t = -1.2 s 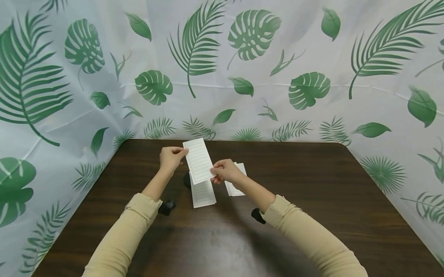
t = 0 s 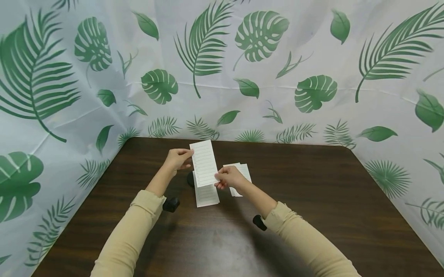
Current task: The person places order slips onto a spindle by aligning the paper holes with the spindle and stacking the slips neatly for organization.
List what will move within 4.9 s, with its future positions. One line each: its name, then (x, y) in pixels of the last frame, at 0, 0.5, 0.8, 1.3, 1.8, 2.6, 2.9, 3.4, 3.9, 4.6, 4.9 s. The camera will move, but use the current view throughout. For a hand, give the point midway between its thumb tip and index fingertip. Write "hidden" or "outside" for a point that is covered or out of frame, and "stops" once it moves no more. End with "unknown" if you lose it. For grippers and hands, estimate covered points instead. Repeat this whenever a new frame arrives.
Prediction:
white lined order slip: (205, 163) (204, 165) (205, 169) (205, 174) (205, 180) (205, 184) stops
left hand: (201, 151) (201, 152) (202, 156) (202, 163) (202, 167) (203, 172) (202, 173) stops
right hand: (223, 177) (221, 179) (222, 181) (222, 186) (223, 192) (223, 197) (223, 198) (224, 194) (224, 192) (225, 190) (229, 187)

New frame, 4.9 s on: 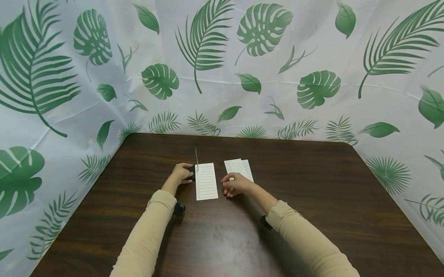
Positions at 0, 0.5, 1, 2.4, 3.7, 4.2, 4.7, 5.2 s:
right hand: (230, 184) (241, 177) (254, 168) (257, 179) (258, 175) (261, 181) (265, 183) (267, 176)

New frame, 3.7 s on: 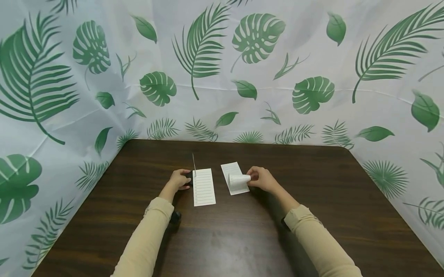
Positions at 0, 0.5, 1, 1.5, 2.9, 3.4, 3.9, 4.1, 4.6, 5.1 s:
white lined order slip: (239, 181) (240, 180) (244, 176) (246, 172) (225, 169) (216, 172) (211, 171) (209, 165) (202, 161) (201, 164)
left hand: (198, 176) (198, 176) (198, 175) (198, 175) (214, 165) (213, 166) (211, 160) (205, 153) (202, 148) (200, 151)
right hand: (255, 180) (258, 186) (262, 187) (264, 180) (246, 182) (239, 184) (229, 174) (225, 170) (219, 165) (218, 167)

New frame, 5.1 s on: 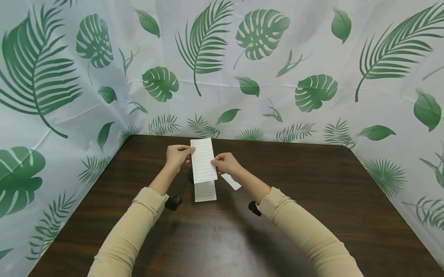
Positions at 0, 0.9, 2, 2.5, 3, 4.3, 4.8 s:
white lined order slip: (203, 160) (204, 160) (203, 160) (202, 164) (203, 170) (205, 179) (205, 181)
left hand: (202, 148) (203, 147) (201, 148) (201, 151) (202, 157) (203, 168) (203, 169)
right hand: (219, 163) (219, 163) (218, 164) (218, 169) (218, 174) (221, 185) (221, 186)

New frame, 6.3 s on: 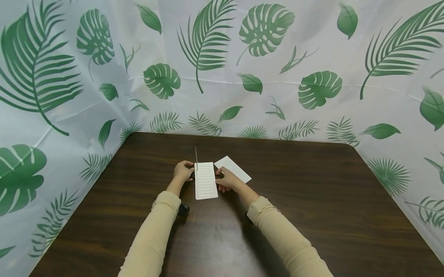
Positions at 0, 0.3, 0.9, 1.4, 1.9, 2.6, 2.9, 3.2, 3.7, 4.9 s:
white lined order slip: (233, 168) (233, 168) (233, 168) (231, 171) (234, 170) (232, 170) (231, 170) (231, 171) (236, 172) (243, 165)
right hand: (221, 177) (225, 177) (224, 175) (232, 169) (243, 165) (244, 174) (244, 175) (242, 176) (247, 175) (255, 173)

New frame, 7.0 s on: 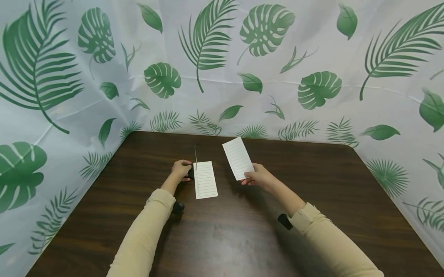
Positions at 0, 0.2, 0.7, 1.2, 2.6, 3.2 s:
white lined order slip: (238, 158) (236, 157) (233, 157) (229, 158) (219, 153) (211, 149)
left hand: (199, 164) (197, 161) (201, 155) (219, 155) (213, 144) (205, 138)
right hand: (251, 171) (249, 171) (246, 170) (240, 173) (235, 162) (227, 158)

